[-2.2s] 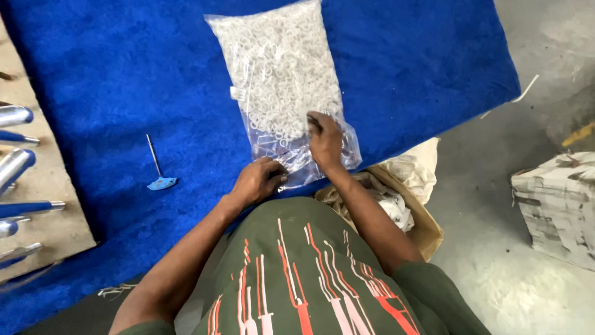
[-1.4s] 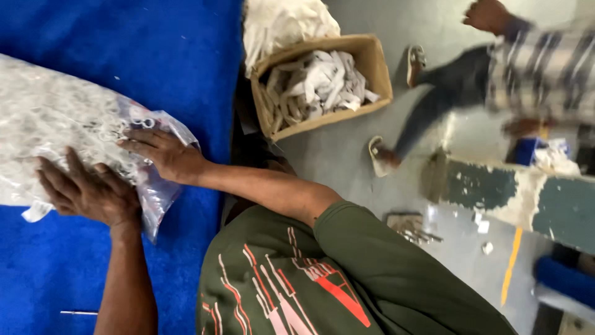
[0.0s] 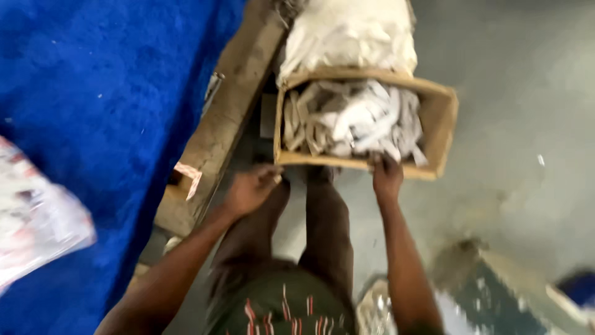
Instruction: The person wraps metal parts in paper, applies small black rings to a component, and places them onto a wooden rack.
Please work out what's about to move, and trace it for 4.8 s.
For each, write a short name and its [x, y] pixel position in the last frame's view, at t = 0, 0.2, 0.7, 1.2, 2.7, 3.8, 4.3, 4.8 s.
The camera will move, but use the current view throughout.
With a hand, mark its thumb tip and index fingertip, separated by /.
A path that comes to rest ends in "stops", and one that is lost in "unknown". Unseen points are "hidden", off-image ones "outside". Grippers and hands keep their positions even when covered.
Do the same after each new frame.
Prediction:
cardboard box of white wrapping strips: [363, 123] [348, 116] [342, 107] [337, 98] [290, 128] stops
left hand: [278, 180]/[278, 169] [259, 140]/[259, 139] [174, 67]/[172, 69] [197, 73]/[185, 66] [168, 48]/[159, 51] [251, 68]/[246, 59] [222, 78]/[217, 74] [219, 81]/[216, 82]
right hand: [377, 158]/[376, 155] [334, 163]/[333, 164] [298, 168]/[296, 167] [302, 151]/[300, 151] [334, 108]/[336, 102] [264, 89]/[261, 82] [241, 89]/[233, 80] [244, 78]/[245, 76]

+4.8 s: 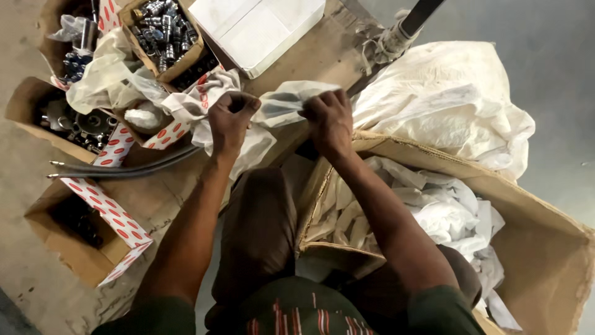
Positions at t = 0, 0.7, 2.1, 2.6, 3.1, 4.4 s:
small greenish bag of metal parts: [288, 104] [301, 127] [278, 121] [283, 116] [284, 118] [293, 120]
left hand: [258, 100]/[253, 101] [278, 165]/[276, 157] [260, 137]/[255, 137] [270, 143]/[261, 141] [273, 147]/[265, 145] [331, 138]/[328, 135]
right hand: [302, 110]/[307, 107] [335, 143]/[334, 136] [294, 124]/[297, 124] [298, 119]/[305, 121] [297, 125]/[301, 124] [338, 140]/[334, 128]

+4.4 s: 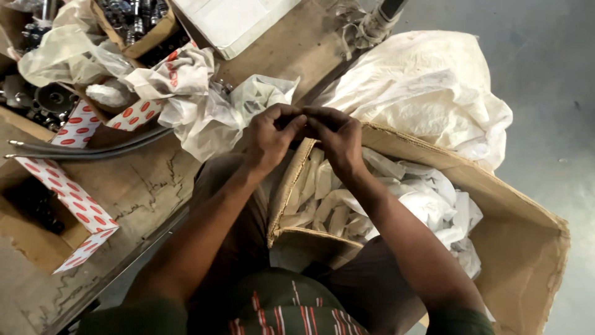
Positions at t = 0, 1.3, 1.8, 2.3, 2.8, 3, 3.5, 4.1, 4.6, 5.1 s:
small greenish bag of metal parts: [263, 99] [258, 96] [261, 101] [268, 102] [262, 102] [266, 83] [245, 47] stops
crumpled white bag with red print: [175, 74] [175, 74] [175, 74] [175, 74] [175, 74] [175, 74] [173, 79] [180, 85] [123, 87] [123, 87]
white plastic bag of small fittings: [206, 124] [206, 124] [206, 124] [206, 124] [206, 124] [206, 124] [206, 124] [206, 124] [206, 124] [188, 92]
left hand: [302, 118]/[300, 116] [259, 118]/[255, 111] [244, 106]/[240, 105] [260, 114]/[257, 109] [251, 107]/[247, 107] [242, 77]/[241, 78] [163, 32]/[164, 32] [228, 104]/[191, 71] [178, 111]/[149, 83] [150, 73]/[151, 67]
right hand: [309, 120]/[306, 108] [272, 111]/[274, 106] [274, 96]/[289, 103] [286, 104]/[288, 101] [276, 107]/[277, 105] [275, 77]/[278, 79] [324, 115]/[322, 104] [317, 135]/[313, 124] [326, 132]/[324, 122] [324, 134]/[320, 125]

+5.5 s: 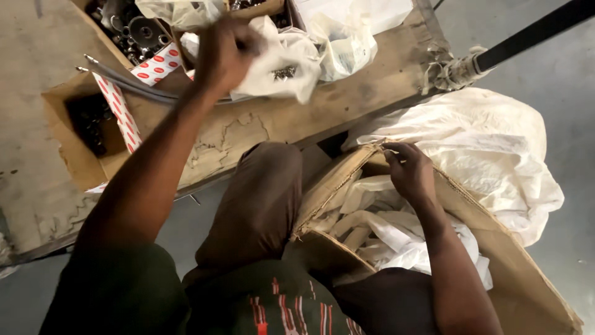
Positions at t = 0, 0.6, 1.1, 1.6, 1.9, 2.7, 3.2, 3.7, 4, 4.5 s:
white plastic bag of small fittings: [281, 67] [278, 102] [267, 93] stops
small clear packet of whitish parts: [192, 44] [192, 44] [206, 27] [211, 31] [232, 41] [216, 44] stops
crumpled cream plastic bag: [178, 9] [178, 9] [178, 9] [178, 9] [178, 9] outside outside outside outside outside
translucent bag of black rings: [190, 6] [190, 6] [190, 6] [190, 6] [190, 6] [190, 6] [190, 6] [190, 6] outside outside
left hand: [262, 48]/[258, 49] [266, 87]/[260, 84] [243, 48]/[212, 15] [197, 32]/[197, 29] [222, 55]/[227, 42] outside outside outside outside outside

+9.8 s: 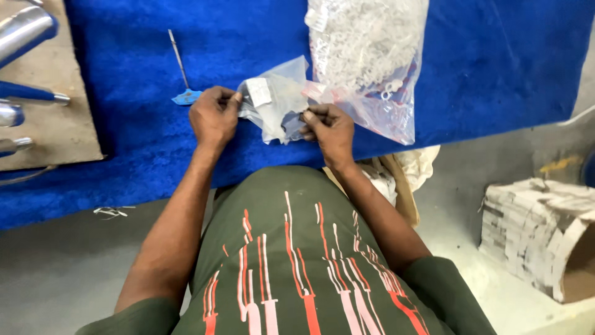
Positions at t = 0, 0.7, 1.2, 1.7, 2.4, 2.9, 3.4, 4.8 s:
translucent bag of black rings: [276, 100] [280, 101] [287, 102] [281, 100] [279, 98] [282, 100] [279, 101] [289, 93]
small black ring: [303, 115] [314, 129] [326, 128] hidden hidden hidden hidden hidden
left hand: [239, 95]/[233, 96] [241, 95]/[234, 96] [240, 95]/[234, 98] [241, 96]/[234, 97] [240, 95]/[234, 97] [241, 98]/[234, 98] [240, 96]/[234, 96] [268, 115]/[266, 88]
right hand: [309, 114]/[308, 110] [320, 129]/[321, 122] [328, 128]/[321, 132] [315, 122]/[310, 114] [297, 120]/[296, 111] [290, 117]/[291, 100] [316, 119]/[310, 117] [290, 103]/[287, 89]

